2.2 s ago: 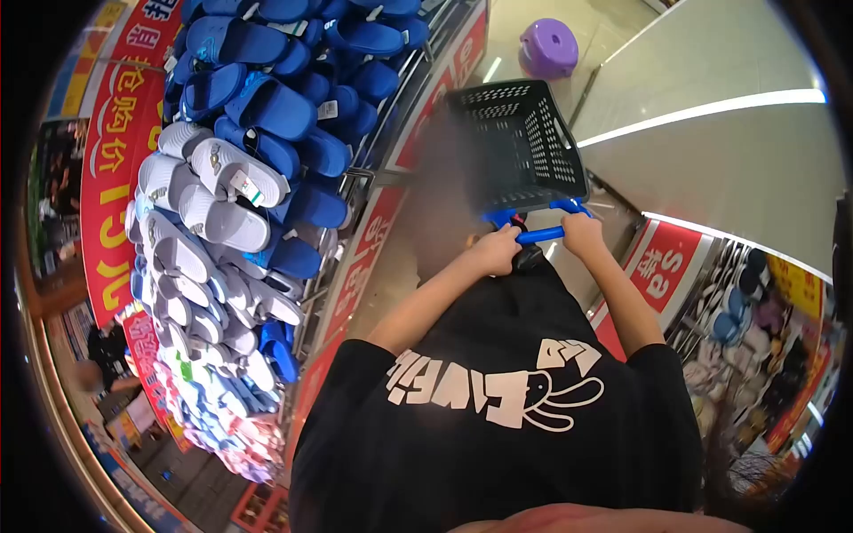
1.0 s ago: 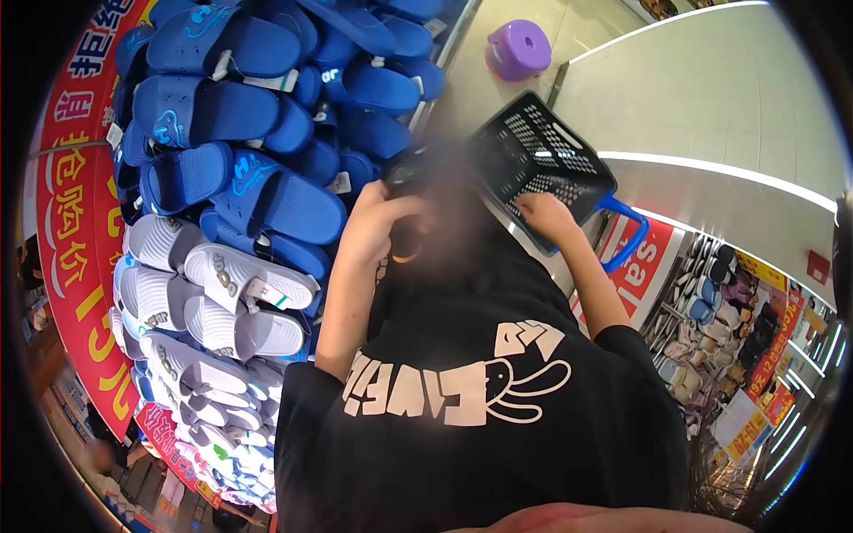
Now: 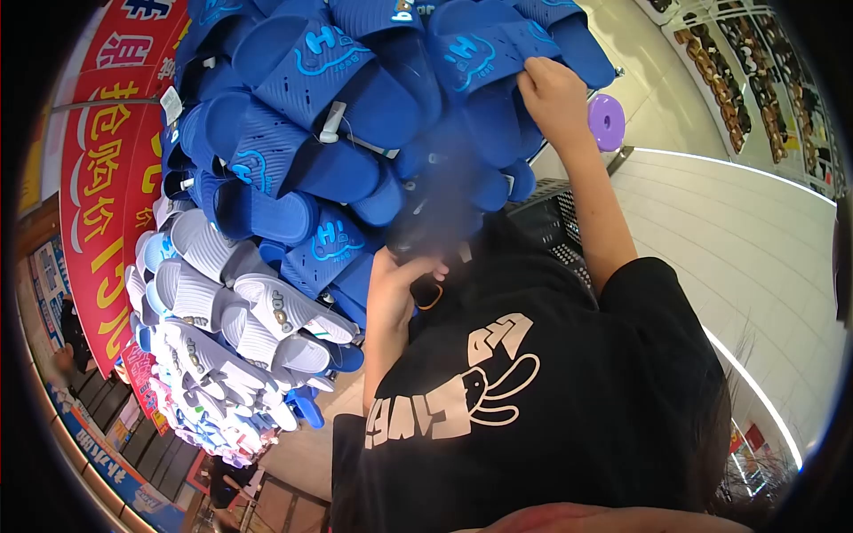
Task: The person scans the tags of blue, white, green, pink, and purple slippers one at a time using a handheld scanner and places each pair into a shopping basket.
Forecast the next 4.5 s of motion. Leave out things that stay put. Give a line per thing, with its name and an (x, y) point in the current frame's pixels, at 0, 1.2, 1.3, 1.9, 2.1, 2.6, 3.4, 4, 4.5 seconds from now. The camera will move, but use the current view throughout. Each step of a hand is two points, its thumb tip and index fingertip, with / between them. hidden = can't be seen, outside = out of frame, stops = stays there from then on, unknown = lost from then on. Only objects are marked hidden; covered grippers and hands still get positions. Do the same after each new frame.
black handheld barcode scanner: (418, 233) (412, 256) (411, 266) (436, 332) (452, 355) (423, 359) (400, 285) (423, 253) (407, 254)
pair of dark blue slippers: (490, 83) hidden hidden hidden hidden hidden (496, 124) (501, 129) (501, 114)
left hand: (432, 260)/(436, 239) (421, 291)/(430, 265) (421, 304)/(428, 271) (439, 366)/(437, 338) (444, 388)/(449, 361) (427, 399)/(453, 333) (410, 328)/(421, 272) (429, 298)/(438, 253) (414, 295)/(424, 249)

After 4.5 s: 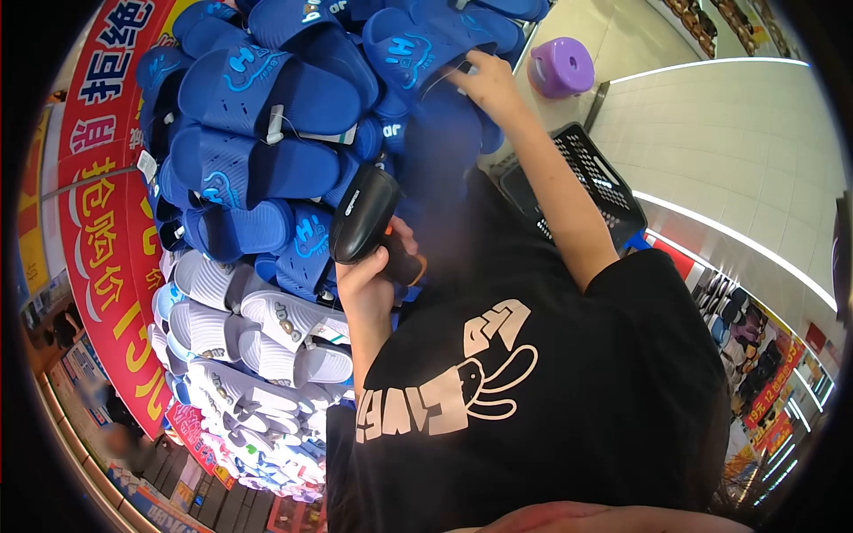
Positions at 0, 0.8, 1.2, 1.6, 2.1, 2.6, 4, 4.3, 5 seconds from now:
black handheld barcode scanner: (367, 217) (341, 248) (300, 302) (305, 318) (359, 363) (447, 339) (466, 383) (490, 391) (527, 271)
pair of dark blue slippers: (437, 69) (423, 38) (417, 42) (417, 42) hidden hidden hidden hidden hidden
pair of dark blue slippers: (263, 127) (263, 127) (261, 136) (277, 132) (494, 129) (521, 141) (607, 132) (617, 160) (547, 247)
left hand: (383, 255)/(387, 210) (365, 271)/(362, 242) (327, 319)/(315, 286) (331, 338)/(318, 308) (387, 394)/(365, 352) (444, 372)/(433, 329) (462, 405)/(454, 385) (475, 413)/(484, 389) (534, 283)/(533, 266)
right hand: (445, 73)/(458, 65) (423, 8)/outside (255, 145)/(254, 123) (255, 142)/(269, 127) (503, 170)/(481, 171) (558, 190)/(542, 185) (648, 194)/(640, 182) (674, 240)/(670, 232) (574, 239)/(576, 241)

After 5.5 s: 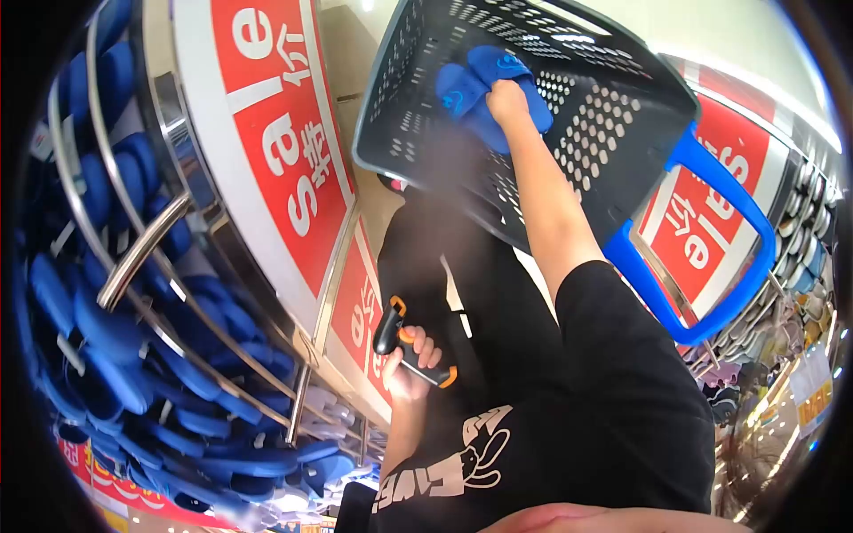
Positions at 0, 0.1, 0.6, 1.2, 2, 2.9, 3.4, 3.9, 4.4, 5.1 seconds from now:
black handheld barcode scanner: (397, 336) (386, 326) (387, 382) (374, 526) outside (332, 532) (306, 529) (306, 531) (312, 528) outside
dark shopping basket with blue handle: (526, 133) (526, 133) (526, 133) (528, 161) (470, 348) (455, 250) outside stops
pair of dark blue slippers: (490, 96) (484, 89) (460, 74) stops
left hand: (395, 351)/(410, 335) (383, 345)/(398, 328) (388, 394)/(401, 374) outside/(383, 517) outside outside/(338, 532) outside/(309, 527) outside/(312, 531) outside/(319, 528) outside
right hand: (491, 94)/(495, 93) (489, 87)/(490, 88) (566, 166)/(564, 160) (686, 289)/(684, 289) (562, 376)/(559, 381) (613, 316)/(622, 306) (265, 523)/(259, 520) (259, 502)/(251, 506) outside outside

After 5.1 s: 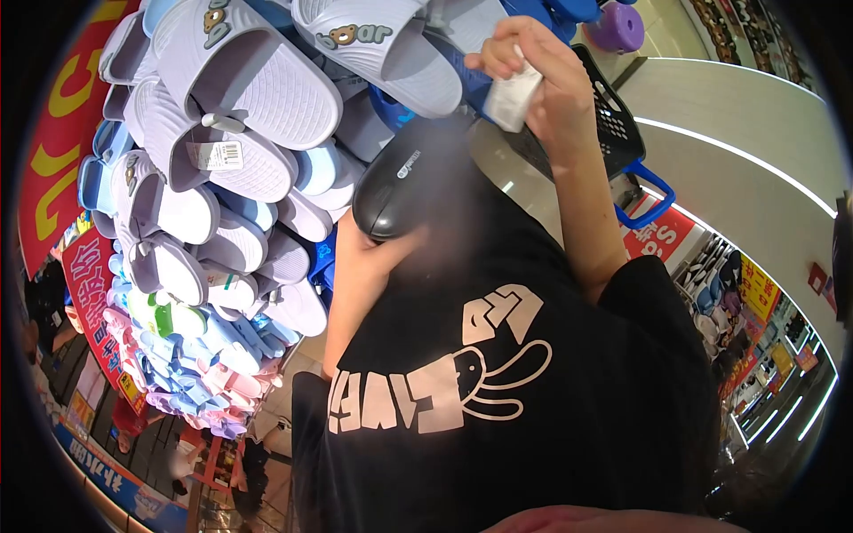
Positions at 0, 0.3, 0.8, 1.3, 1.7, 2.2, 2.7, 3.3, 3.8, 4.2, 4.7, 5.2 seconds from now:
black handheld barcode scanner: (403, 183) (451, 196) (437, 192) (430, 204) (453, 204) (447, 197) (403, 218) (384, 242) (495, 228) (540, 202) (501, 198) (532, 180)
pair of white bear slippers: (411, 43) (411, 43) (411, 43) (411, 43) (411, 43) (411, 43) (413, 32) (584, 147) (553, 134) (562, 145) (538, 115) (489, 140)
left hand: (421, 233)/(414, 192) (453, 244)/(444, 214) (445, 245)/(433, 207) (439, 254)/(426, 215) (453, 248)/(444, 212) (459, 245)/(444, 207) (417, 266)/(400, 232) (405, 284)/(392, 261) (507, 264)/(499, 248) (550, 221)/(538, 217) (507, 205)/(504, 204) (539, 193)/(534, 190)
right hand: (552, 30)/(508, 46) (510, 25)/(485, 10) (484, 101)/(489, 57) (516, 66)/(513, 52) (492, 37)/(474, 27) (486, 62)/(487, 44) outside (571, 121)/(546, 112) (574, 139)/(571, 130) (566, 141)/(566, 143) (538, 117)/(540, 118) (587, 152)/(585, 150)

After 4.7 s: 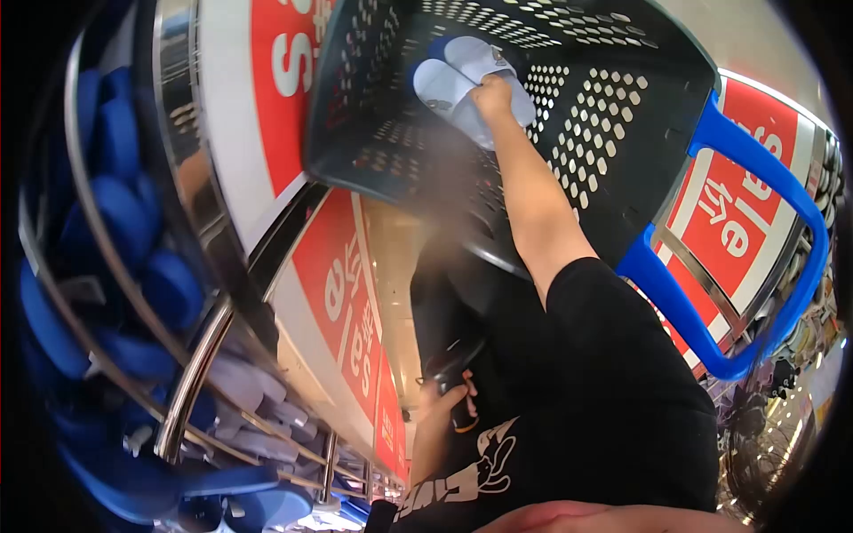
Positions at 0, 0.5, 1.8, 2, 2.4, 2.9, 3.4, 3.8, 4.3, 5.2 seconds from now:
black handheld barcode scanner: (454, 373) (422, 464) outside outside outside outside outside outside outside outside
dark shopping basket with blue handle: (513, 127) (513, 127) (469, 441) (450, 448) (454, 414) (466, 386) (471, 385) (443, 441) stops
left hand: (466, 386)/(466, 374) (444, 480)/(442, 463) outside outside outside outside outside outside unknown
right hand: (474, 91)/(478, 88) (583, 192)/(578, 176) (446, 471)/(450, 457) (450, 476)/(456, 467) (491, 462)/(496, 455) (538, 452)/(545, 444) (531, 445)/(536, 437) outside unknown

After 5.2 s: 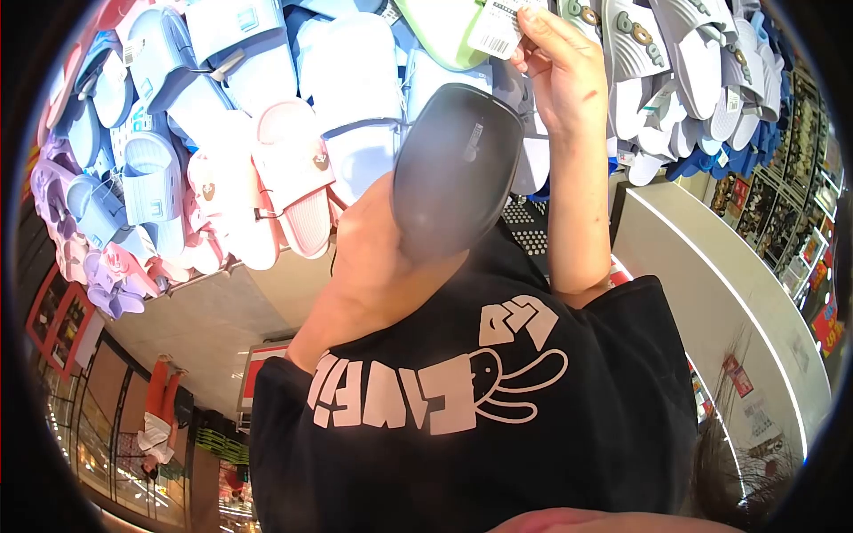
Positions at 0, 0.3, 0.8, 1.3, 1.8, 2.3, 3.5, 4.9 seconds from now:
black handheld barcode scanner: (456, 171) (447, 179) (453, 178) (380, 193) (299, 244) (370, 270) (558, 333) (517, 294)
pair of green slippers: (450, 27) (450, 27) (450, 27) (450, 27) outside (583, 263) (567, 285) (583, 264)
left hand: (453, 231)/(445, 182) (448, 228)/(440, 184) (449, 233)/(439, 187) (401, 258)/(391, 215) (326, 293)/(320, 261) (381, 319)/(383, 282) (547, 353)/(547, 345) (517, 310)/(513, 299)
right hand: (529, 16)/(516, 22) (527, 15)/(512, 22) (525, 22)/(511, 29) (532, 11)/outside outside (596, 240)/(582, 200) (569, 281)/(564, 277) (529, 296)/(527, 296)

